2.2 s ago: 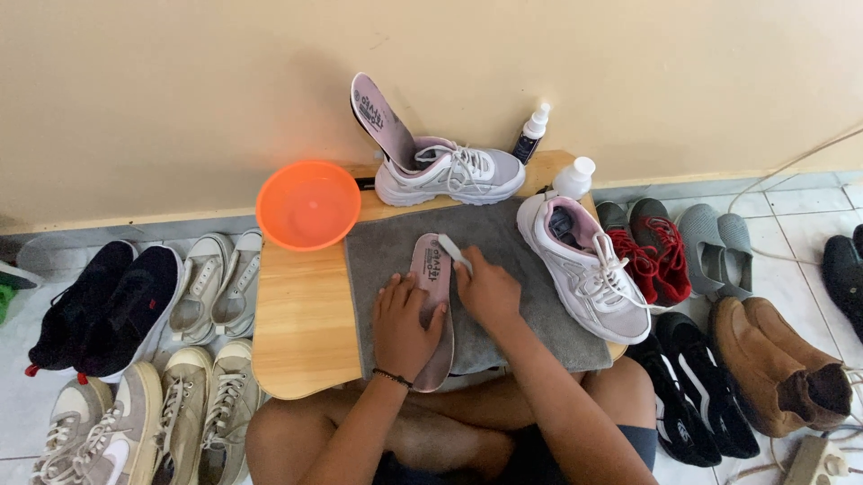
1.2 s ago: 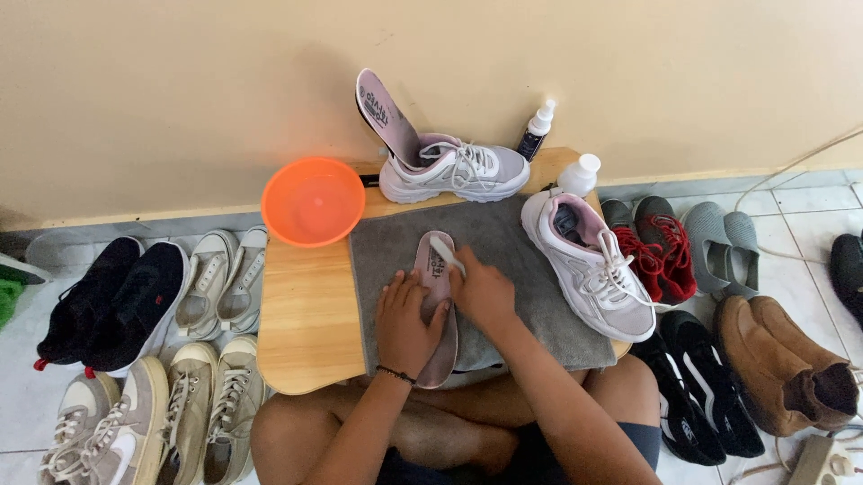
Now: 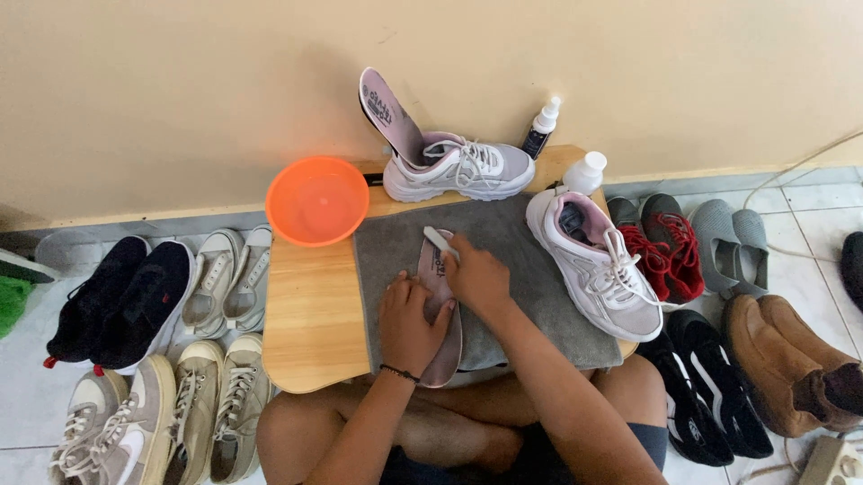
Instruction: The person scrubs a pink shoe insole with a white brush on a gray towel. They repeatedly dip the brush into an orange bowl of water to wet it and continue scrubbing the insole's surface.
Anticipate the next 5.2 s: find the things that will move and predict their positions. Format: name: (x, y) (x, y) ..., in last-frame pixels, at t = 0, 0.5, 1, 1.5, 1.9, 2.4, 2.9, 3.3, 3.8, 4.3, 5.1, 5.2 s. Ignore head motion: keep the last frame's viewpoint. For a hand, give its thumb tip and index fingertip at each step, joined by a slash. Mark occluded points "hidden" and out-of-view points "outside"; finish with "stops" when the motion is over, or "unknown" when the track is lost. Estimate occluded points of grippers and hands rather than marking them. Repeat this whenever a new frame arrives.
pink shoe insole: (440, 306) (437, 307) (438, 307) (437, 307) (436, 307) (430, 307) (435, 263) (422, 257) (441, 283) (440, 278) (447, 273) (449, 271)
white brush: (446, 249) (450, 284) (447, 289) (444, 247) (477, 296) (502, 290) (507, 289) (505, 288) (497, 297) (473, 315) (460, 359) (459, 361)
left hand: (450, 303)/(429, 300) (445, 306)/(427, 302) (444, 306)/(426, 301) (448, 302)/(427, 300) (447, 302)/(426, 298) (440, 254)/(425, 230) (381, 228)/(376, 211) (375, 285)/(352, 271) (440, 345)/(417, 334) (455, 373)/(451, 332) (445, 355)/(445, 339) (449, 361)/(444, 340)
right hand: (448, 258)/(453, 250) (455, 296)/(458, 287) (452, 303)/(454, 292) (446, 256)/(450, 248) (481, 307)/(485, 302) (504, 303)/(501, 303) (508, 302)/(503, 301) (508, 301)/(502, 297) (500, 311)/(497, 304) (482, 343)/(470, 327) (437, 384)/(450, 382) (432, 442)/(448, 396)

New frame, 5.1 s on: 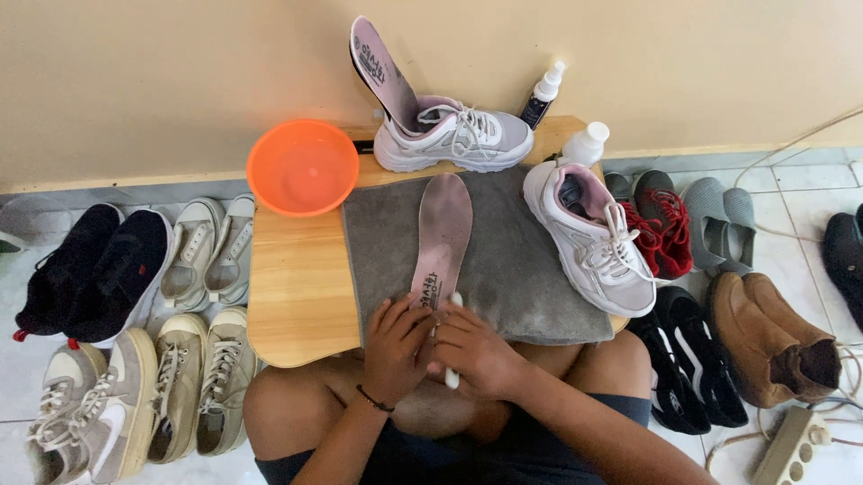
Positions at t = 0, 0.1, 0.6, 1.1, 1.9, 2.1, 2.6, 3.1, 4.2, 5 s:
white brush: (453, 339) (452, 342) (461, 281) (457, 326) (463, 286) (455, 319) (459, 302) (456, 305) (467, 272) (447, 302)
right hand: (429, 365)/(442, 363) (424, 426)/(440, 377) (436, 313)/(452, 311) (440, 372)/(442, 363) (446, 326)/(460, 321) (446, 366)/(449, 355) (446, 348)/(454, 340) (450, 349)/(451, 343) (455, 315)/(463, 308) (440, 353)/(446, 343)

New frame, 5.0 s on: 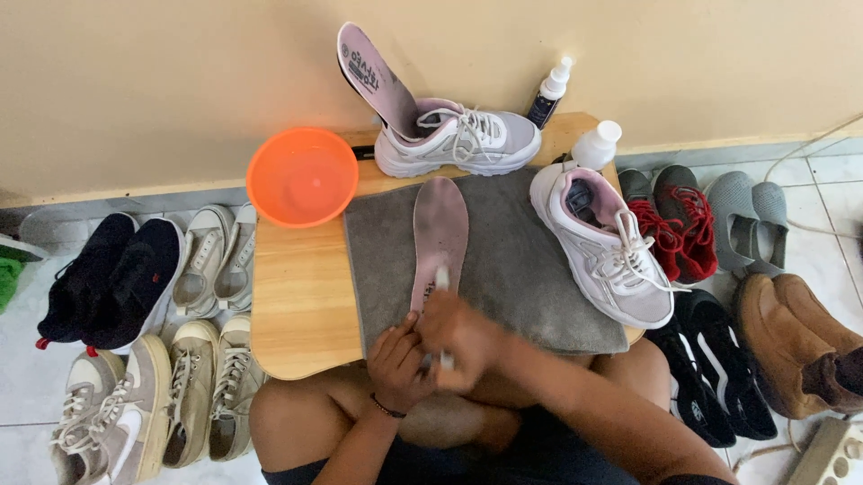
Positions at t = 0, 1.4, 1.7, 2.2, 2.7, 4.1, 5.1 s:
white brush: (444, 317) (456, 291) (458, 296) (445, 319) (449, 308) (474, 277) (472, 259)
left hand: (441, 350)/(431, 341) (435, 344)/(432, 336) (437, 344)/(432, 336) (442, 353)/(430, 342) (438, 345)/(428, 337) (425, 302)/(408, 274) (428, 298)/(412, 281)
right hand: (437, 369)/(443, 359) (443, 339)/(454, 332) (447, 340)/(458, 333) (436, 371)/(444, 364) (438, 357)/(445, 349) (496, 290)/(488, 274) (480, 272)/(484, 266)

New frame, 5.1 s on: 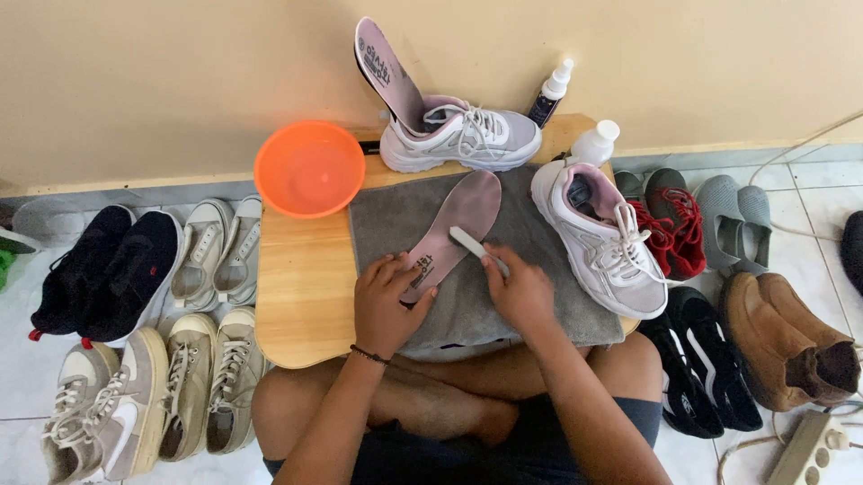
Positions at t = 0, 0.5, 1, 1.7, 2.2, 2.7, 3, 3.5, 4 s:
white brush: (479, 251) (441, 267) (434, 265) (446, 261) (490, 249) (465, 278) (473, 275) (476, 250) (502, 264)
right hand: (487, 264)/(489, 258) (457, 279)/(458, 270) (446, 277)/(449, 266) (459, 275)/(463, 268) (500, 259)/(500, 259) (481, 288)/(483, 286) (486, 289)/(485, 279) (485, 264)/(490, 259) (508, 274)/(512, 270)

